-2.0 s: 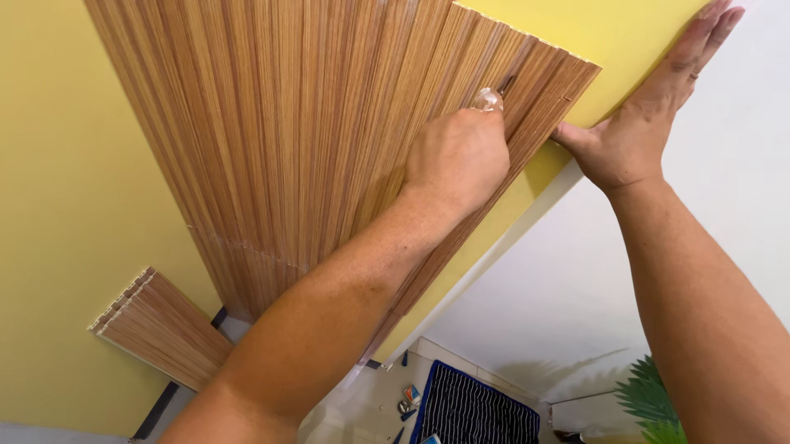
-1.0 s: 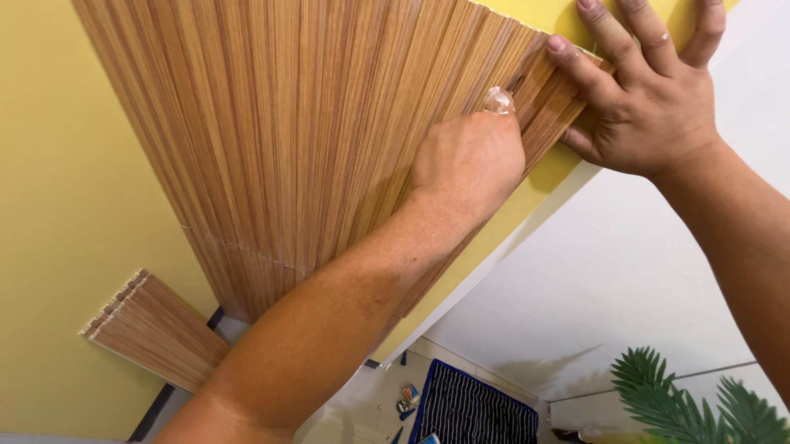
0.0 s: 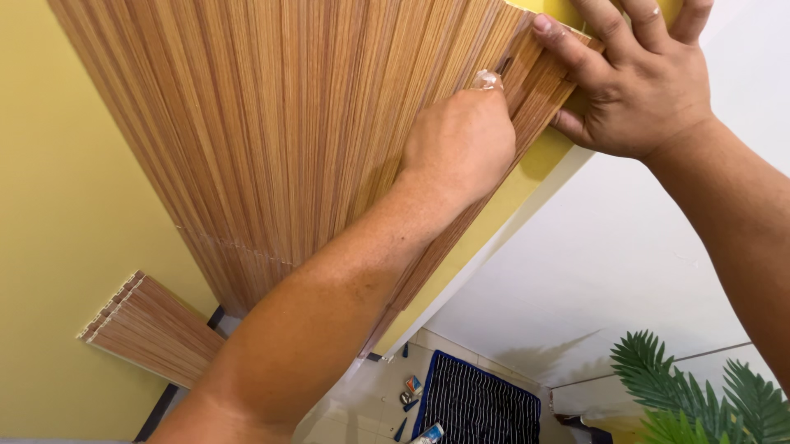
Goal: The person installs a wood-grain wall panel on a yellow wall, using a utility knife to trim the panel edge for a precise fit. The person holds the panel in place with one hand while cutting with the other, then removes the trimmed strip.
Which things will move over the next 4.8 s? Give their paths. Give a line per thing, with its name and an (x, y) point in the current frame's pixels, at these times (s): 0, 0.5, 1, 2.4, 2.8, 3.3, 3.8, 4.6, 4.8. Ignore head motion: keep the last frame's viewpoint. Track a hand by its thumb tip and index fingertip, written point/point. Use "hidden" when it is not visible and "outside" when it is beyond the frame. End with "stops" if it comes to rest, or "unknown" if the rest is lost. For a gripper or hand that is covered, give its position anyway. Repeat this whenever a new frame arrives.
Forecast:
yellow utility knife: (502, 69) (499, 70) (498, 68) (496, 82) (504, 89) (501, 79) (495, 88) (487, 105) (488, 108)
left hand: (485, 110)/(480, 109) (485, 106)/(482, 109) (483, 104)/(478, 108) (479, 117)/(474, 127) (490, 126)/(484, 121) (484, 111)/(479, 114) (477, 121)/(470, 122) (470, 142)/(469, 135) (469, 146)/(467, 133)
right hand: (526, 104)/(538, 19) (526, 104)/(537, 19) (522, 103)/(535, 16) (552, 109)/(560, 30) (562, 116)/(573, 40) (563, 105)/(566, 28) (559, 101)/(567, 24) (559, 105)/(568, 29) (564, 106)/(570, 32)

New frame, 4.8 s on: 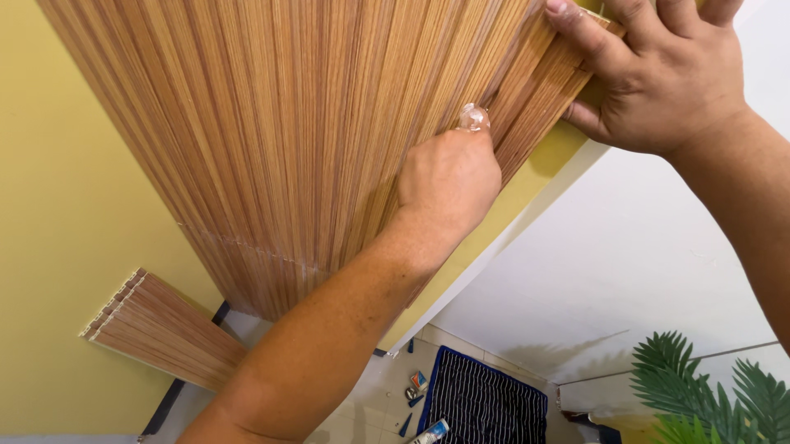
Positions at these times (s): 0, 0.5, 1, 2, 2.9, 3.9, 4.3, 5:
yellow utility knife: (489, 104) (487, 111) (479, 131) (473, 141) (470, 149) (470, 146) (477, 146) (475, 168)
left hand: (470, 144)/(468, 129) (468, 145)/(464, 143) (466, 166)/(461, 156) (460, 173)/(453, 167) (458, 178)/(453, 181) (457, 172)/(453, 180) (463, 176)/(459, 185) (465, 188)/(457, 197)
right hand: (569, 100)/(576, 20) (567, 103)/(576, 16) (577, 103)/(587, 20) (573, 106)/(584, 23) (570, 105)/(577, 25) (578, 103)/(583, 20) (574, 108)/(582, 17) (561, 119)/outside

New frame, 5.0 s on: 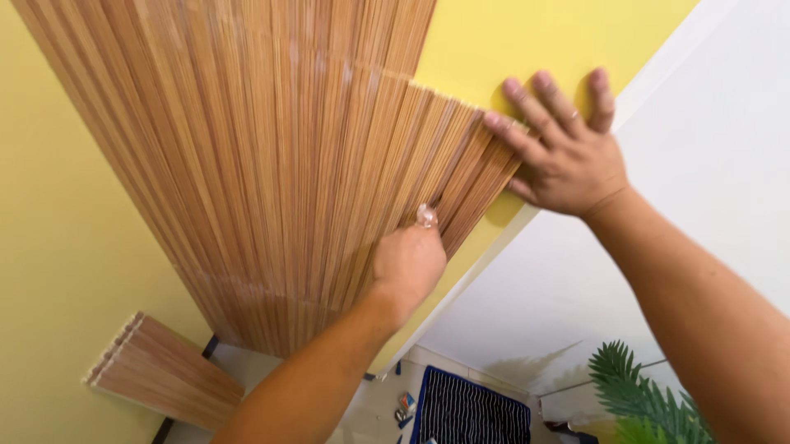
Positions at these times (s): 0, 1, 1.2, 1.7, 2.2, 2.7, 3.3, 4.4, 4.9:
yellow utility knife: (434, 206) (426, 213) (430, 214) (399, 197) (410, 192) (410, 193) stops
left hand: (428, 222)/(424, 227) (422, 229)/(415, 249) (423, 223)/(413, 248) (404, 210)/(385, 214) (402, 215)/(397, 209) (400, 215)/(395, 217) (406, 211)/(403, 217) stops
right hand: (482, 180)/(478, 104) (491, 183)/(483, 117) (494, 175)/(496, 109) (490, 138)/(467, 93) (470, 149)/(447, 108) (463, 156)/(447, 103) (463, 157)/(448, 111) (466, 164)/(446, 111) (471, 164)/(447, 113)

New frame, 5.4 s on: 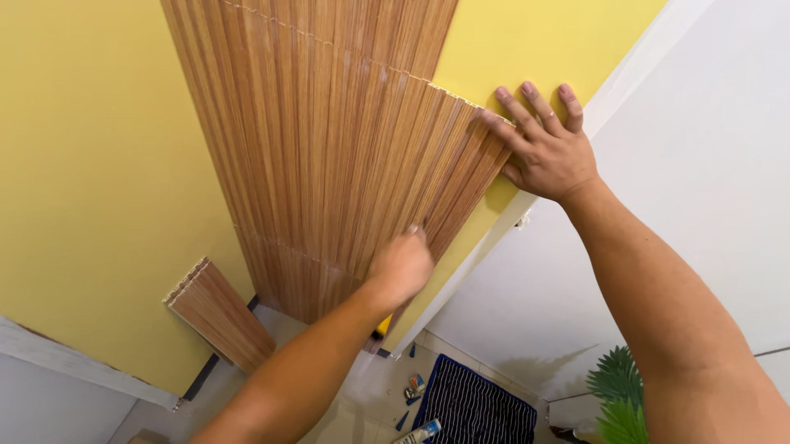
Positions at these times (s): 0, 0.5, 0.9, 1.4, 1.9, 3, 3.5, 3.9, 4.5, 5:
yellow utility knife: (386, 321) (345, 354) (346, 348) (330, 345) (302, 342) (335, 338) (424, 202) (467, 173) (469, 170) (462, 169)
left hand: (416, 248)/(414, 244) (367, 288)/(370, 300) (370, 285)/(373, 298) (355, 278)/(360, 293) (314, 283)/(314, 288) (349, 284)/(357, 294) (423, 203)/(421, 209) (445, 193)/(452, 173) (450, 193)/(455, 180) (443, 191)/(450, 173)
right hand: (495, 161)/(486, 112) (499, 165)/(527, 102) (476, 153)/(510, 122) (484, 170)/(521, 148) (511, 183)/(507, 179) (514, 187)/(521, 201) (524, 199)/(531, 209) (510, 200)/(518, 213) (506, 198)/(510, 209) (499, 197)/(500, 206)

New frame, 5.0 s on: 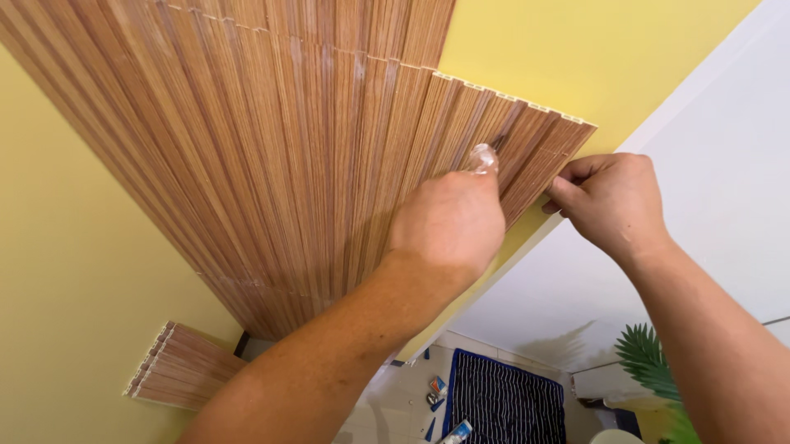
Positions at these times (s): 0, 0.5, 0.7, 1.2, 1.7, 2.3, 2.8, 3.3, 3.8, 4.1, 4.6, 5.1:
left hand: (472, 186)/(475, 152) (472, 187)/(470, 162) (470, 190)/(469, 164) (468, 192)/(468, 159) (466, 201)/(466, 166) (467, 198)/(466, 164) (463, 207)/(463, 168) (473, 196)/(467, 181) (483, 178)/(484, 195) (476, 192)/(476, 184) (477, 185)/(478, 195) (479, 172)/(476, 196)
right hand: (549, 177)/(550, 191) (544, 180)/(547, 197) (543, 178)/(546, 197) (544, 178)/(546, 198) (542, 179)/(547, 199) (541, 183)/(545, 201) (541, 184)/(544, 203) (538, 186)/(541, 200) (543, 189)/(546, 205) (540, 190)/(541, 204) stops

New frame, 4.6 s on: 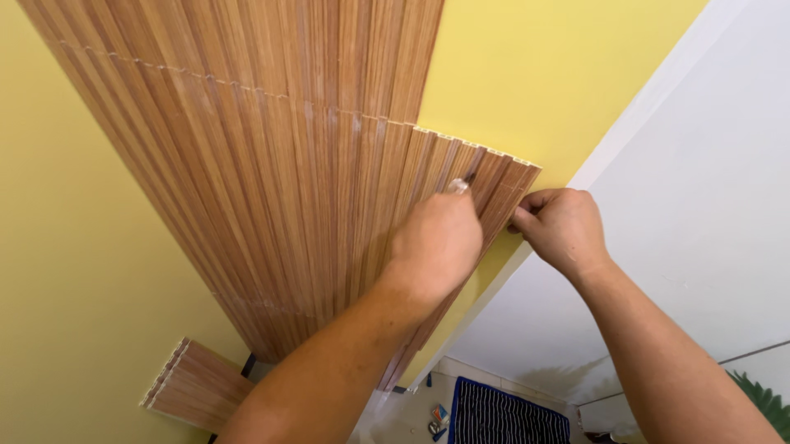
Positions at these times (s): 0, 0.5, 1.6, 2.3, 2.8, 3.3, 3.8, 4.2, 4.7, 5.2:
yellow utility knife: (469, 180) (468, 179) (469, 178) (468, 180) (470, 182) (466, 178) (472, 182) (465, 176) (400, 287) (394, 302)
left hand: (456, 206)/(459, 213) (456, 195)/(457, 214) (454, 199)/(456, 202) (454, 202)/(454, 200) (455, 206)/(455, 201) (454, 208)/(454, 201) (456, 208)/(456, 202) (455, 201)/(454, 196) (456, 205)/(454, 189) (458, 217)/(458, 212)
right hand: (511, 207)/(513, 219) (509, 206)/(514, 221) (505, 202)/(513, 220) (506, 211)/(507, 198) (500, 208)/(505, 196) (483, 191)/(497, 197) (496, 190)/(502, 195) (491, 182)/(498, 191) (489, 186)/(497, 191) (487, 206)/(505, 201)

